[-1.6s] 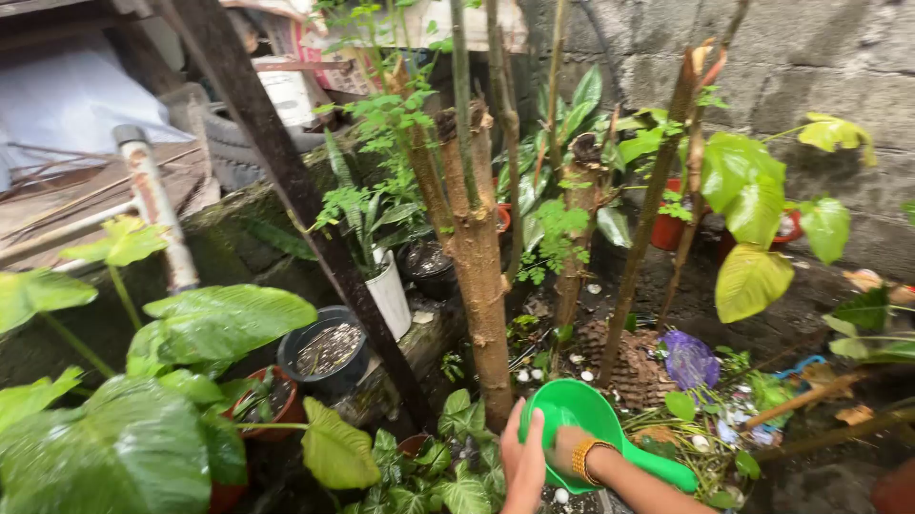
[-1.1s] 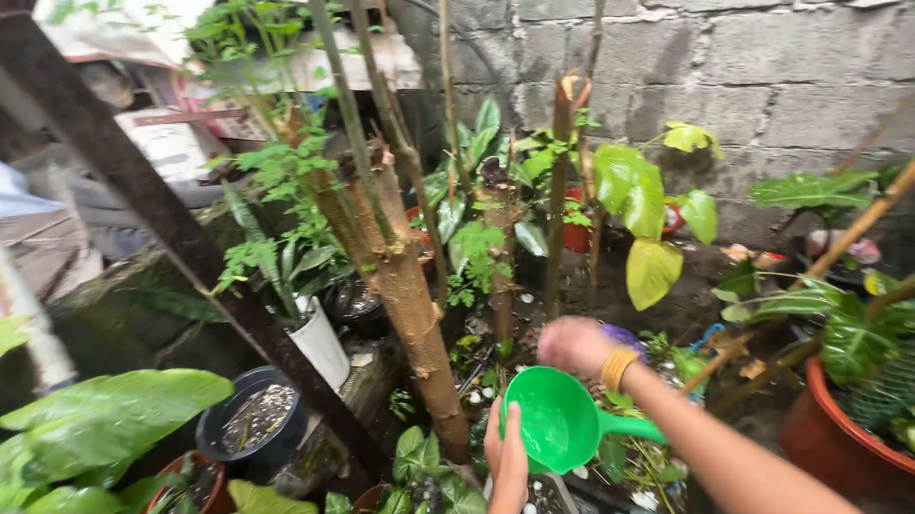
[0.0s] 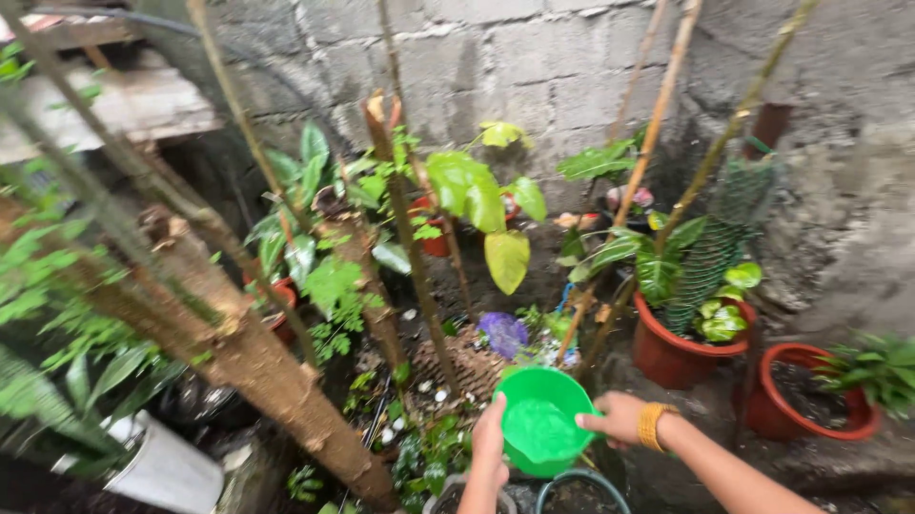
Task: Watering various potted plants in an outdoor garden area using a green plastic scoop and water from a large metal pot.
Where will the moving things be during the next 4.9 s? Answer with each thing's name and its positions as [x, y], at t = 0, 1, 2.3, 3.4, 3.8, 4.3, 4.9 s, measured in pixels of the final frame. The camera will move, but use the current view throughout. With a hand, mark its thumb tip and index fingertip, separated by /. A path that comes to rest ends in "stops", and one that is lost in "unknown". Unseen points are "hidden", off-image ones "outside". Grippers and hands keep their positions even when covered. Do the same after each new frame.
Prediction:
green plastic scoop: [543, 420] outside outside outside outside outside outside
left hand: [500, 397]/[504, 399] [708, 397]/[671, 375] [851, 372]/[797, 352] outside outside outside outside
right hand: [578, 421]/[593, 430] [853, 461]/[853, 461] outside outside outside outside outside

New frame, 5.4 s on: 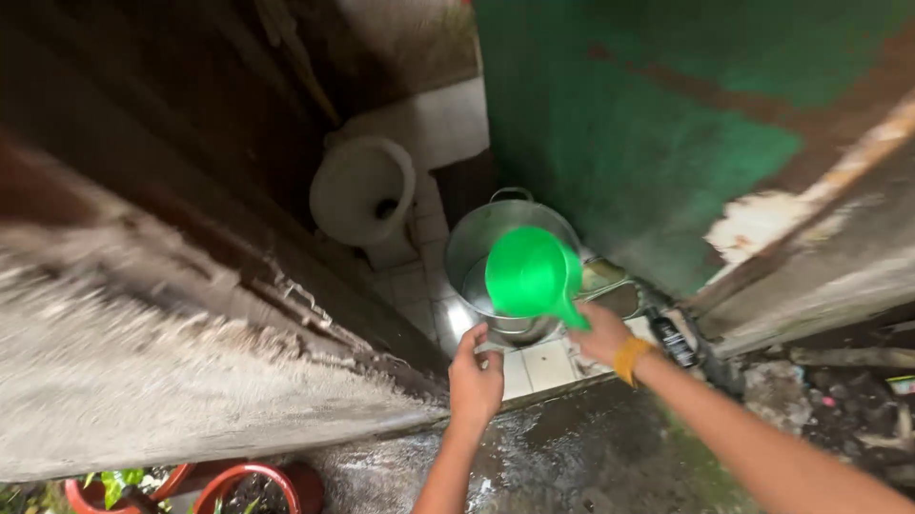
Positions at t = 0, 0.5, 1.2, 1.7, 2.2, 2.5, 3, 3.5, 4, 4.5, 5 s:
green plastic scoop: [533, 274] [515, 252] [484, 279] [556, 273] outside outside hidden hidden hidden hidden hidden
left hand: [494, 354]/[482, 329] [474, 385]/[463, 358] [469, 328]/[435, 309] [519, 327]/[482, 302] outside outside unknown
right hand: [570, 341]/[570, 324] [540, 281]/[539, 277] [518, 306]/[522, 308] [610, 345]/[603, 330] outside unknown

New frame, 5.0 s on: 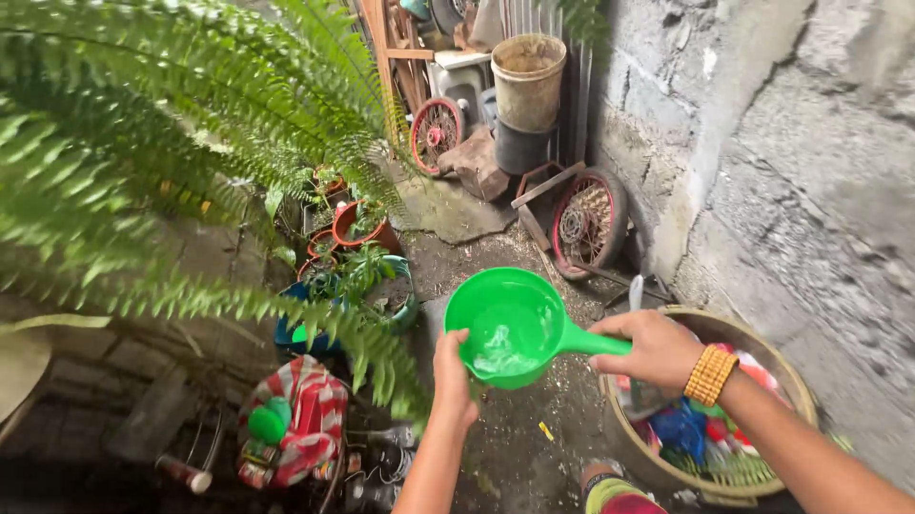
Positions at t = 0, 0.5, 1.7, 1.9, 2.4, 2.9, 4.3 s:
green plastic scoop: [508, 327] [486, 193] [452, 69] [438, 59] [386, 65] [333, 75] [358, 168]
left hand: [462, 330]/[467, 323] [455, 203]/[462, 203] [433, 85]/[438, 89] [421, 73]/[422, 75] [374, 78]/[371, 80] [327, 88]/[320, 90] [368, 173]/[362, 184]
right hand: [591, 365]/[585, 349] [550, 207]/[540, 194] [490, 64]/[487, 62] [475, 51]/[471, 51] [420, 53]/[414, 51] [361, 58]/[355, 58] [358, 153]/[353, 158]

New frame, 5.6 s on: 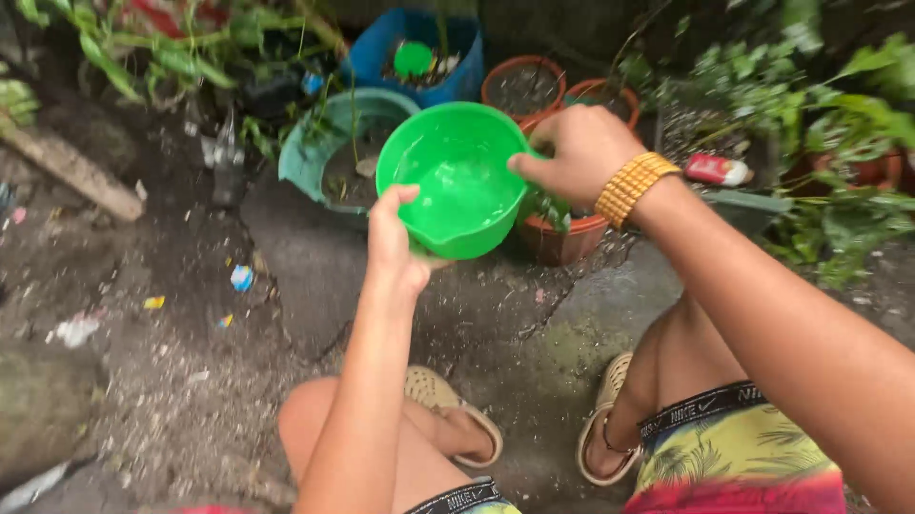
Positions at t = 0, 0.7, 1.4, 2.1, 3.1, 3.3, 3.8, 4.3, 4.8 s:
green plastic scoop: [456, 180] [442, 193] [456, 210] [467, 211] [474, 229] [486, 235] [481, 244] [478, 231] [487, 226]
left hand: [407, 188]/[431, 180] [401, 210]/[412, 198] [418, 222]/[422, 209] [261, 233]/[294, 209] [438, 241]/[446, 233] [447, 247]/[454, 236] [441, 254]/[445, 236] [439, 240]/[443, 227] [443, 238]/[445, 217]
right hand: [518, 164]/[539, 154] [492, 180]/[512, 164] [507, 185]/[515, 172] [519, 179]/[528, 175] [468, 225]/[470, 212] [465, 252]/[484, 241] [480, 245]/[488, 232] [466, 179]/[465, 176] [488, 119]/[484, 111]

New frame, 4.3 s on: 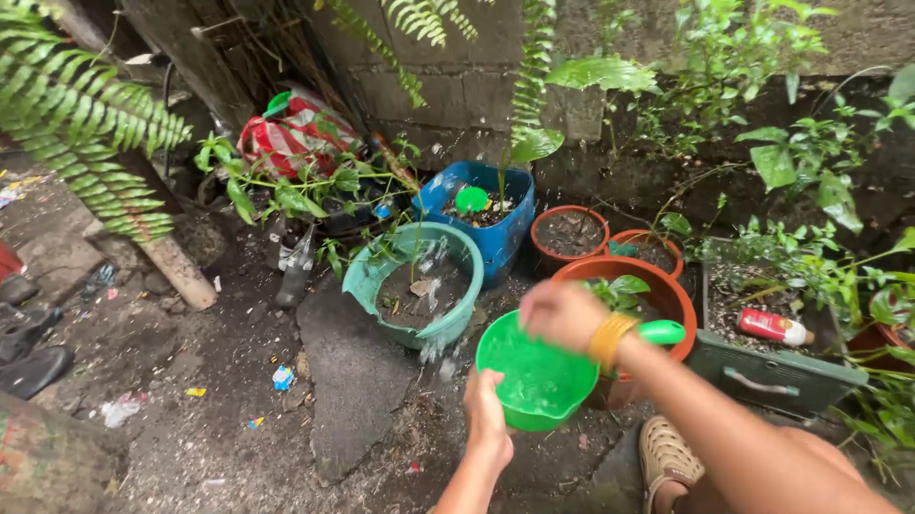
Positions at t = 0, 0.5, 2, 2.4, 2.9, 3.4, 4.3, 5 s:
green plastic scoop: [538, 370] [548, 367] [544, 362] [545, 355] [552, 360] [555, 358] [559, 370] [562, 364]
left hand: [496, 376]/[500, 360] [502, 375]/[504, 351] [505, 368]/[503, 345] [505, 363]/[505, 340] [517, 364]/[515, 341] [520, 366]/[517, 341] stops
right hand: [530, 318]/[530, 315] [558, 267]/[554, 259] [540, 338]/[535, 328] [565, 266]/[559, 276] [540, 367]/[544, 357] [550, 363]/[554, 346] [551, 312]/[556, 322] [558, 304]/[553, 313]

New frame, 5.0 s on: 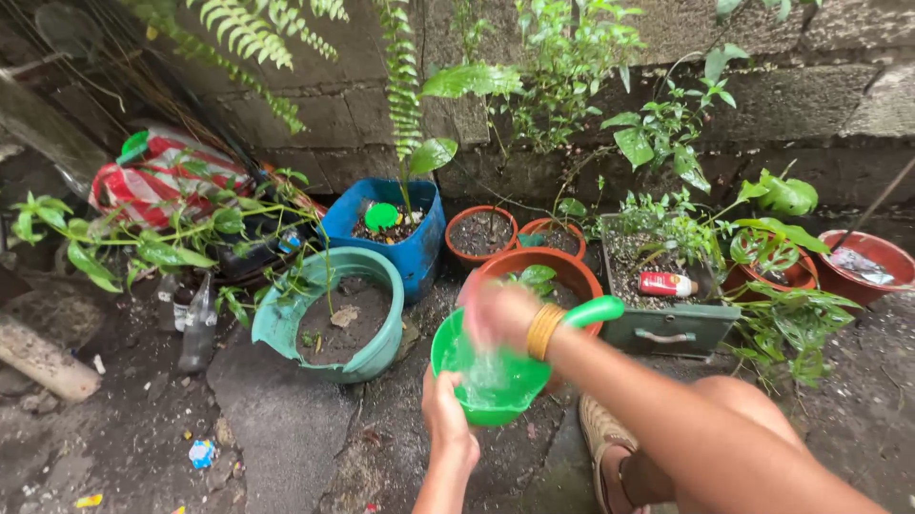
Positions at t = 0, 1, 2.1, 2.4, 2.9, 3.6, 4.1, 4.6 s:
green plastic scoop: [490, 366] [572, 362] [568, 367] [566, 371] [565, 366] stops
left hand: [456, 377]/[450, 350] [529, 365]/[526, 335] [527, 376]/[525, 356] [530, 382]/[524, 354] [526, 372]/[516, 351] [527, 370]/[519, 344] stops
right hand: [476, 307]/[474, 316] [548, 356]/[555, 349] [571, 274]/[566, 269] [544, 381]/[553, 379] [545, 363]/[549, 350] [557, 381]/[557, 356] [555, 330]/[553, 305] [559, 267]/[550, 267]

